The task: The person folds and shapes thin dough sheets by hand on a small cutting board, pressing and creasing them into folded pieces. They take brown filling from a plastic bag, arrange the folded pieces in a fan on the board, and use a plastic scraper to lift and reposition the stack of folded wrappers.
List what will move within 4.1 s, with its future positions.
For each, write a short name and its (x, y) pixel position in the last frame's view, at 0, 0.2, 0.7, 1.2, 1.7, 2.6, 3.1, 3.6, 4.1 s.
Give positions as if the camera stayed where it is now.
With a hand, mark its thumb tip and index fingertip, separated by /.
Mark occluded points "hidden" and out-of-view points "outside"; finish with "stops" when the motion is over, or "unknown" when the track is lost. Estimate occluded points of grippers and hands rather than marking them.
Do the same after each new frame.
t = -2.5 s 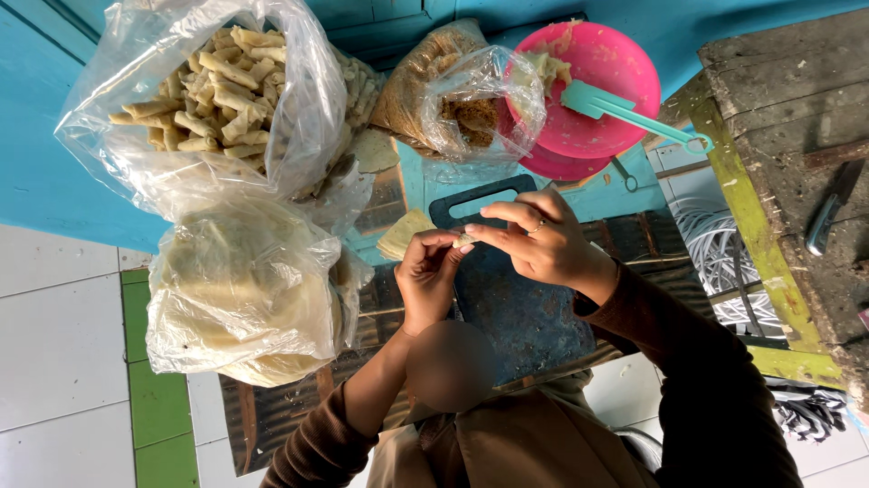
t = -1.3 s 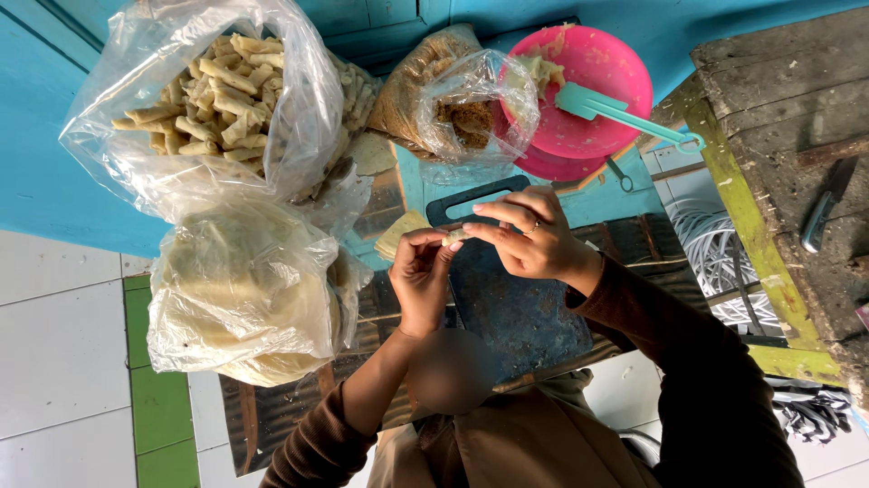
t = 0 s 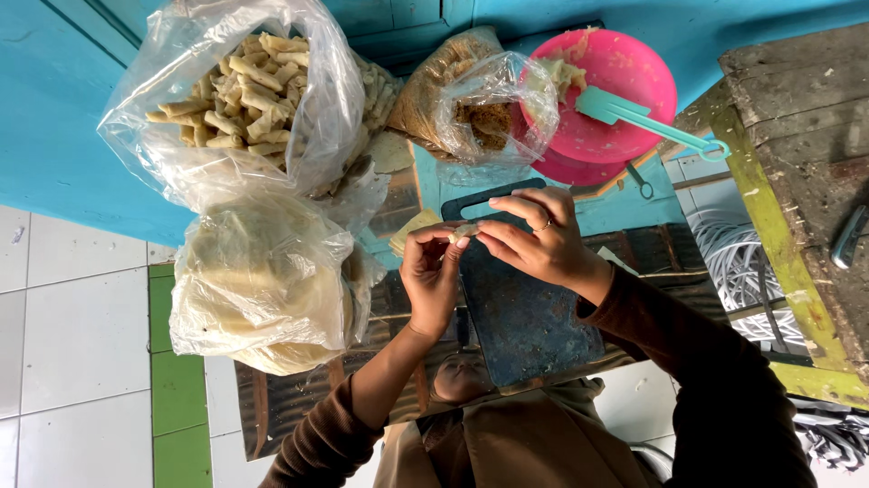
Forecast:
small rolled dough piece: (464, 232) (464, 230) (334, 109) hidden hidden hidden hidden hidden hidden
stack of triangular dough wrappers: (413, 229) (413, 229) (413, 229) (434, 228) (449, 196) (472, 225) (471, 222) (477, 217) (438, 204)
thin triangular dough sheet: hidden hidden hidden hidden hidden hidden hidden (510, 186) (486, 227)
left hand: (463, 243)/(449, 235) (462, 240)/(448, 232) (513, 244)/(495, 227) (551, 287)/(557, 279) (534, 271)/(525, 259) (446, 226)/(468, 209) (439, 216)/(473, 200) (468, 223)/(475, 200) (425, 209)/(428, 188)
right hand: (481, 235)/(484, 225) (484, 238)/(494, 226) (378, 120)/(364, 86) (436, 230)/(432, 200) (444, 186)/(447, 179) (501, 217)/(504, 209) (481, 249)/(481, 236) (533, 161)/(521, 161) (511, 236)/(487, 225)

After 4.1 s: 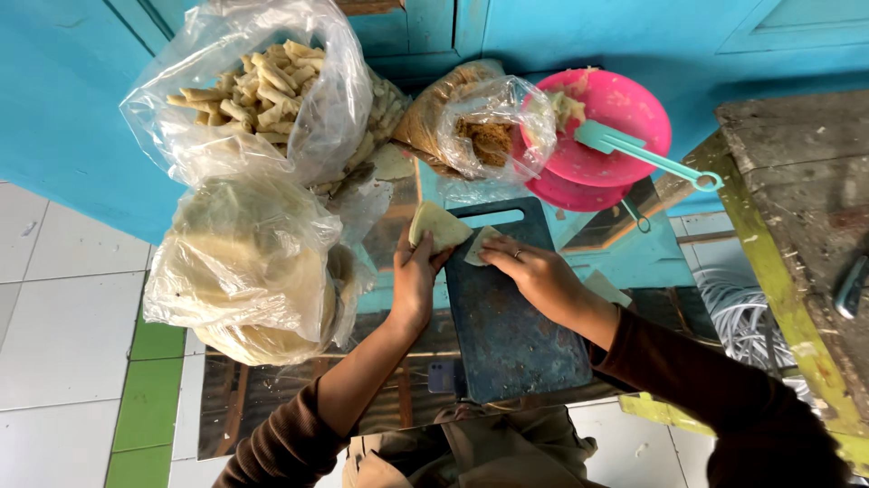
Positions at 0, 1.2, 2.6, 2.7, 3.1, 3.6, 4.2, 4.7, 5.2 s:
stack of triangular dough wrappers: (437, 226) (440, 222) (439, 226) (433, 226) (438, 224) (461, 228) (480, 243) (451, 232) (439, 225)
thin triangular dough sheet: (482, 247) (486, 227) (494, 217) stops
thin triangular dough sheet: hidden hidden (525, 192) (496, 214) (492, 233) stops
thin triangular dough sheet: hidden hidden hidden hidden hidden hidden hidden (524, 203) (487, 249)
left hand: (425, 232)/(430, 213) (423, 225)/(432, 207) (432, 239)/(432, 213) (425, 234)/(427, 212) (431, 235)/(431, 208) (435, 233)/(440, 204) (494, 273)/(473, 214) (448, 241)/(440, 210) (433, 233)/(423, 201)
right hand: (508, 264)/(485, 251) (501, 234)/(493, 219) (536, 192)/(536, 184) (517, 218)/(510, 201) (510, 251)/(485, 239) (504, 244)/(500, 229) (498, 259)/(493, 251) (535, 205)/(530, 194) (516, 258)/(492, 252)

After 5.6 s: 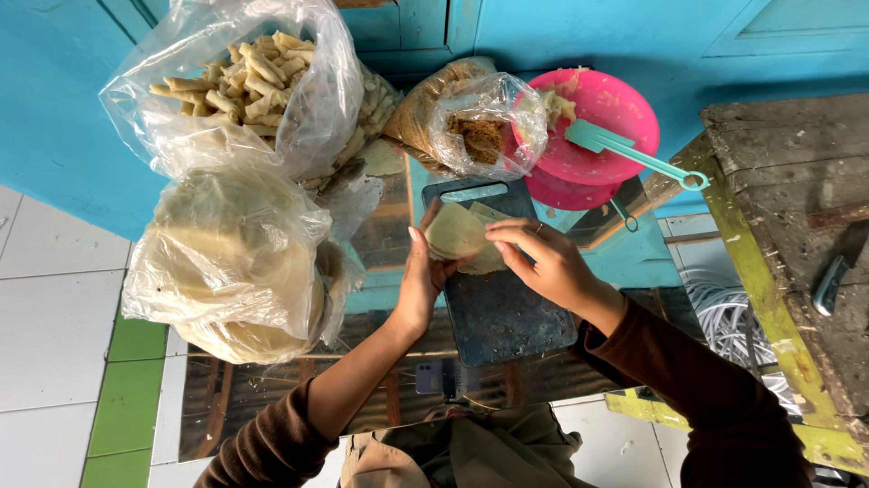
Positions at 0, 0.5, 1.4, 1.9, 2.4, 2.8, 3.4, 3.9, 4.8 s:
stack of triangular dough wrappers: (454, 232) (473, 241) (464, 244) (425, 224) (428, 225) (435, 227) (432, 226) (424, 226) (434, 230)
thin triangular dough sheet: hidden hidden (515, 209) (480, 262) (484, 271) stops
left hand: (410, 229)/(437, 200) (460, 256)/(454, 215) (457, 257)/(447, 214) (420, 236)/(406, 202) (423, 235)/(407, 201) (431, 237)/(411, 199) (427, 236)/(407, 199) (418, 236)/(397, 201) (429, 240)/(414, 205)
right hand: (496, 246)/(489, 234) (484, 265)/(481, 254) (535, 200)/(530, 193) (506, 274)/(481, 261) (494, 270)/(491, 248) (501, 254)/(513, 246) (506, 245)/(520, 237) (504, 245)/(514, 238) (501, 256)/(512, 247)

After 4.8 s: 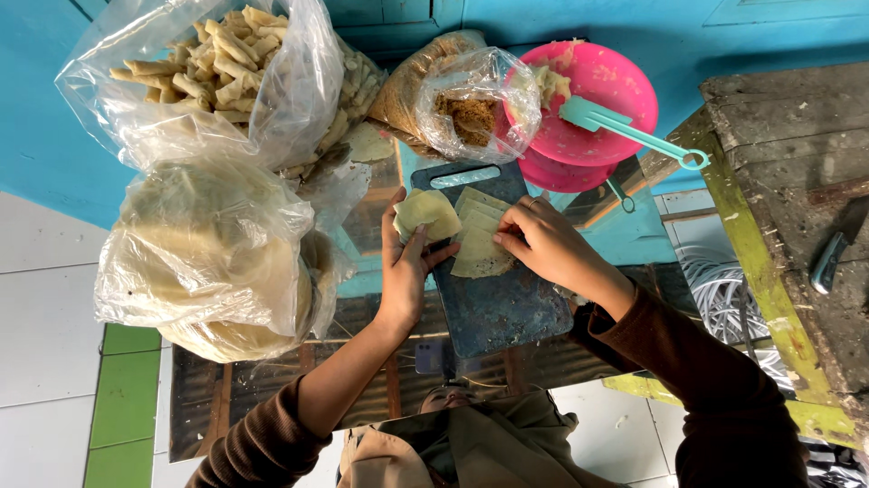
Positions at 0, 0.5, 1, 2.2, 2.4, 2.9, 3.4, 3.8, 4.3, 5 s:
stack of triangular dough wrappers: (426, 216) (426, 216) (430, 216) (446, 227) (442, 227) (449, 231) (467, 241) (455, 238) (468, 240) (472, 241)
thin triangular dough sheet: (481, 252) (481, 252) (484, 247) (500, 253) stops
torn thin dough sheet: hidden hidden hidden (470, 231) (473, 233) (508, 235) (536, 228) (557, 223) (561, 223) (568, 224)
left hand: (421, 226)/(404, 189) (421, 226)/(404, 192) (426, 229)/(406, 188) (457, 245)/(436, 194) (461, 250)/(434, 197) (465, 241)/(443, 198) (457, 247)/(455, 205) (444, 241)/(445, 206) (431, 230)/(461, 209) (452, 249)/(456, 214)
right hand: (495, 240)/(506, 230) (493, 241)/(507, 234) (500, 233)/(512, 226) (484, 252)/(489, 215) (488, 253)/(492, 213) (558, 216)/(556, 203) (519, 246)/(516, 224) (567, 224)/(566, 215) (511, 212)/(517, 196) (479, 276)/(479, 256)

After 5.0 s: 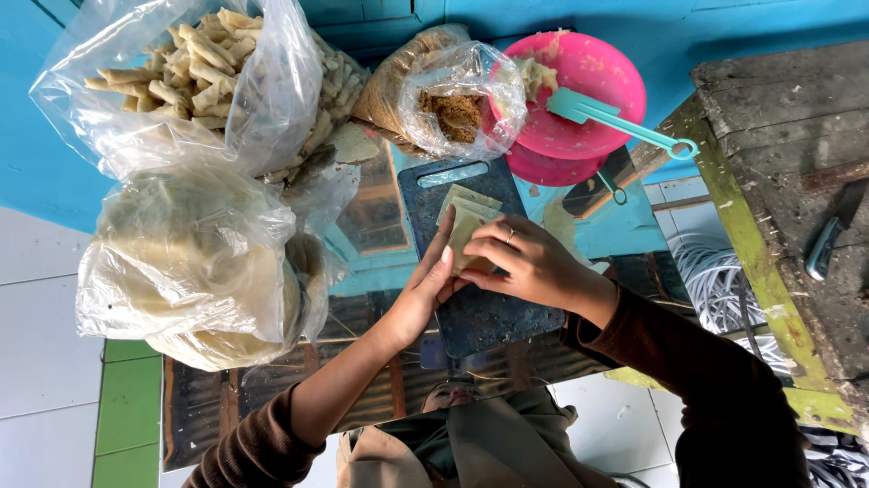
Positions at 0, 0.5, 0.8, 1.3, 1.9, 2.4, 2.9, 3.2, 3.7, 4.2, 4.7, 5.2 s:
stack of triangular dough wrappers: (464, 239) (465, 251) (452, 242) (434, 234) (435, 237) (424, 225) (460, 241) (462, 239) (463, 247) (419, 222) (423, 224) (467, 242)
thin triangular dough sheet: hidden (474, 241) (485, 214) (509, 187) (481, 247) stops
thin triangular dough sheet: hidden hidden hidden hidden hidden hidden hidden hidden (486, 218) (474, 263) (471, 272) (465, 271)
left hand: (444, 247)/(449, 211) (460, 261)/(446, 209) (431, 251)/(435, 203) (416, 240)/(414, 195) (421, 243)/(415, 201) (404, 235)/(400, 190) (417, 246)/(444, 201) (477, 269)/(453, 203) (465, 265)/(454, 199) (417, 242)/(390, 192) (423, 244)/(396, 192) (466, 259)/(453, 201)
right hand: (473, 273)/(472, 253) (486, 237)/(483, 232) (523, 186)/(513, 189) (515, 196)/(509, 186) (514, 262)/(488, 250) (486, 286)/(479, 244) (480, 272)/(471, 259) (486, 253)/(479, 246) (518, 213)/(510, 215) (511, 254)/(489, 247) (520, 275)/(490, 273) (492, 246)/(494, 219)

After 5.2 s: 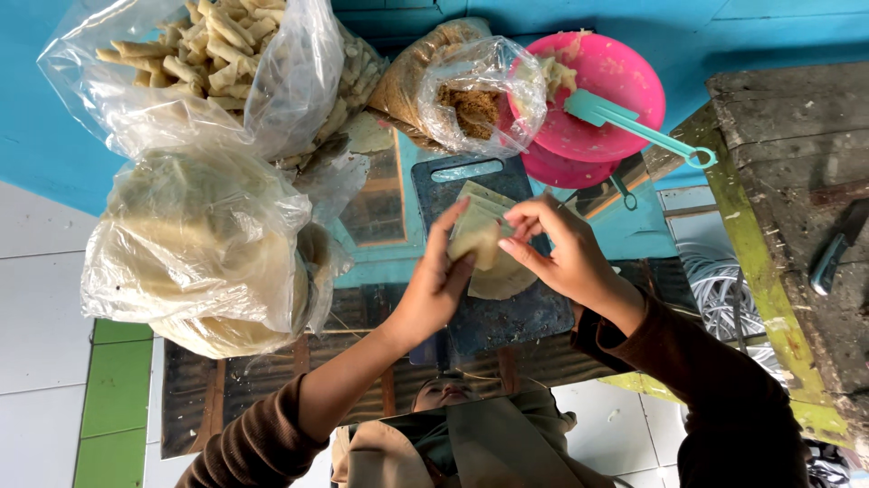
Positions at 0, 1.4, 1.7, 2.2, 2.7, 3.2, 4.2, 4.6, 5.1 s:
stack of triangular dough wrappers: (475, 240) (467, 233) (451, 226) (454, 223) (455, 224) (468, 242) (495, 258) (500, 291) (503, 295)
thin triangular dough sheet: hidden (512, 219) (497, 311) (500, 288) (501, 287) (507, 291) (507, 291) hidden hidden
left hand: (472, 257)/(464, 198) (457, 243)/(450, 193) (446, 233)/(437, 194) (448, 237)/(443, 207) (448, 236)/(444, 206) (461, 243)/(449, 204) (475, 258)/(458, 211) (496, 292)/(485, 254) (498, 299)/(478, 264)
right hand: (500, 245)/(504, 219) (534, 215)/(539, 206) (505, 292)/(497, 280) (502, 274)/(503, 248) (506, 276)/(505, 244) (501, 255)/(503, 227) (512, 263)/(515, 248) (520, 302)/(530, 288) (515, 305)/(529, 276)

